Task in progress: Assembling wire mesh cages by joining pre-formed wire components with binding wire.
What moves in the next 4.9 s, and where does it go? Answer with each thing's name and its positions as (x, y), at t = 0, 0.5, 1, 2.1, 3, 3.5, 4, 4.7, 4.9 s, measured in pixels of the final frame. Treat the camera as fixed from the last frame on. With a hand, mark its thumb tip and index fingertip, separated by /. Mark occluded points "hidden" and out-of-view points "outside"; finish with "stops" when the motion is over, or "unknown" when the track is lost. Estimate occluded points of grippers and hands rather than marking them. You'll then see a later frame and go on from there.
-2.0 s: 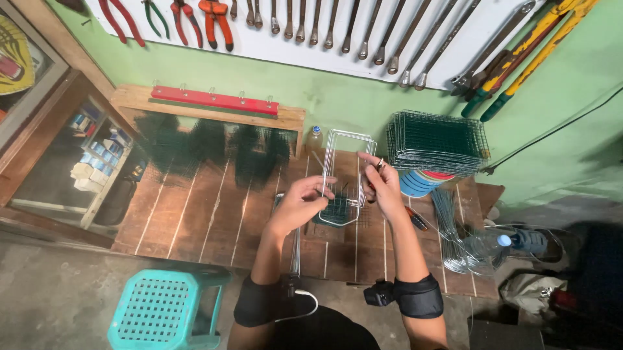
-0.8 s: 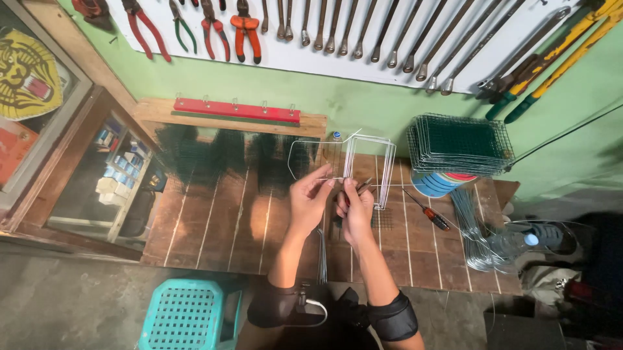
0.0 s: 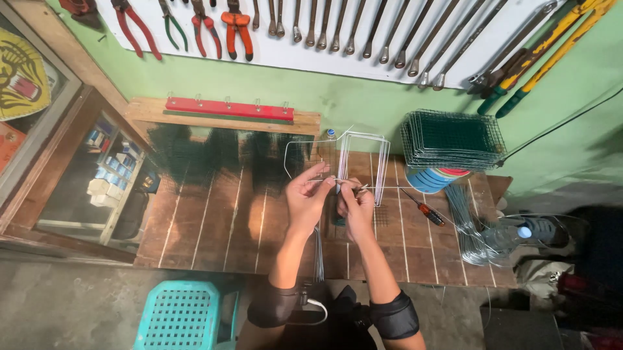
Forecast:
small red-handled pliers: (353, 192) (350, 193) (349, 193) (348, 193) (350, 192) (349, 193) (346, 193) (360, 167) (360, 169)
right hand: (345, 186)/(339, 185) (343, 186)/(339, 180) (345, 186)/(340, 186) (341, 186)/(334, 180) (336, 185)/(337, 180) (341, 181)/(338, 180) (334, 188)/(338, 183) (337, 187)/(347, 167) (337, 189)/(346, 168)

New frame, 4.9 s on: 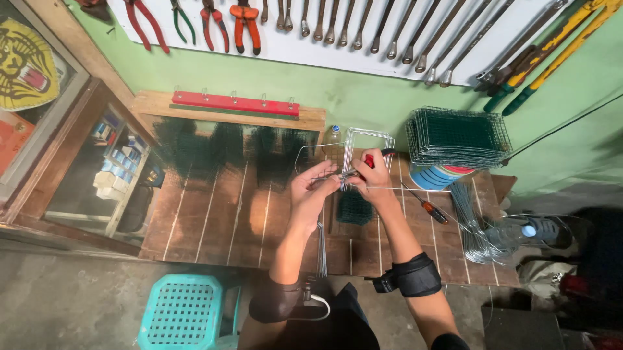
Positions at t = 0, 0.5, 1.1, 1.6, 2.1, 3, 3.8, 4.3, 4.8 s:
bent wire frame with mesh panel: (323, 162) (325, 162) (313, 156) (305, 152) (321, 155) (322, 154) (340, 154) stops
small red-handled pliers: (367, 163) (365, 167) (347, 182) (338, 179) (368, 162) (363, 172) (376, 179) (380, 175) (380, 176)
left hand: (335, 178)/(330, 161) (340, 181)/(334, 162) (334, 175)/(326, 159) (323, 169)/(317, 155) (334, 175)/(329, 156) (339, 175)/(332, 157) (328, 179)/(329, 155) (329, 179)/(330, 165) (331, 184)/(332, 164)
right hand: (343, 182)/(353, 162) (345, 177)/(354, 166) (341, 176)/(337, 176) (331, 175)/(331, 176) (346, 183)/(354, 165) (346, 180)/(353, 173) (380, 167)/(371, 173) stops

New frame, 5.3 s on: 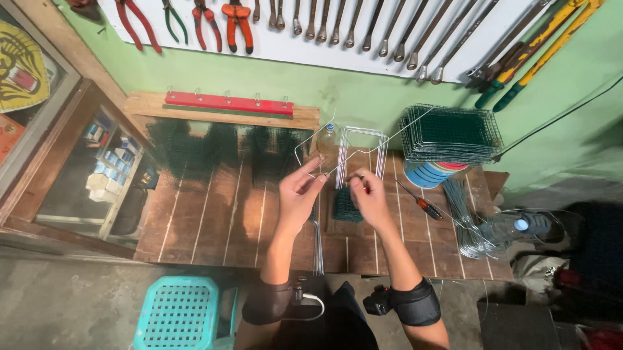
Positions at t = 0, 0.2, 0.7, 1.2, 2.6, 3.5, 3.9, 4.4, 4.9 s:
bent wire frame with mesh panel: (326, 151) (328, 154) (329, 157) (335, 161) (334, 160) (330, 157) (337, 158) (338, 159) (328, 162)
small red-handled pliers: (362, 183) (345, 189) (339, 190) (339, 190) (344, 191) (361, 190) (367, 191) (358, 197) (354, 193)
right hand: (352, 178)/(349, 183) (337, 186)/(335, 190) (333, 187)/(336, 197) (335, 185)/(325, 186) (338, 188)/(341, 189) (347, 184)/(347, 179) (367, 178)/(362, 182) (361, 183)/(353, 188) (353, 184)/(347, 189)

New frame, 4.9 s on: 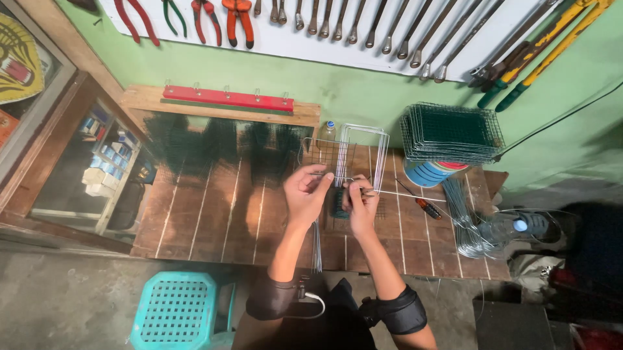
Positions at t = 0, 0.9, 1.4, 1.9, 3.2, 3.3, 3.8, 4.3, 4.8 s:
small red-handled pliers: (355, 192) (342, 187) (338, 185) (361, 170) (356, 175) (353, 179) (342, 188) (371, 172) (367, 176)
left hand: (330, 177)/(325, 166) (332, 177)/(330, 165) (321, 175)/(324, 168) (331, 180)/(330, 164) (336, 184)/(334, 167) (335, 184)/(332, 167) (331, 180)/(330, 167) (337, 183)/(335, 165) (339, 185)/(338, 168)
right hand: (355, 184)/(348, 188) (340, 180)/(328, 190) (335, 178)/(327, 194) (339, 181)/(349, 168) (341, 180)/(345, 175) (338, 182)/(343, 178) (338, 182)/(331, 192) (346, 191)/(359, 174) (344, 191)/(358, 184)

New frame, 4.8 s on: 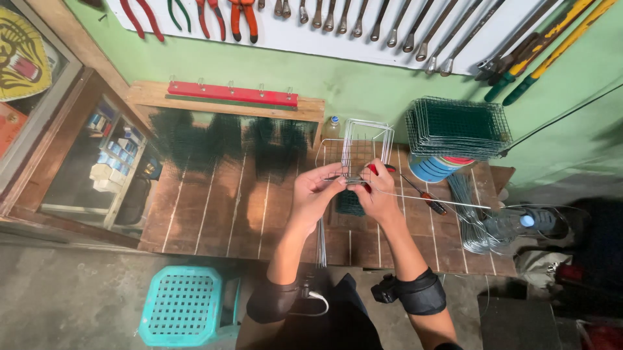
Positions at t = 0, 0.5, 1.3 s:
bent wire frame with mesh panel: (344, 161) (338, 156) (371, 180)
small red-handled pliers: (371, 172) (359, 188) (405, 165)
left hand: (343, 181)/(342, 164) (341, 176)/(338, 160) (357, 181)/(353, 179)
right hand: (348, 187)/(361, 180) (342, 188)/(356, 178) (392, 156)/(394, 166)

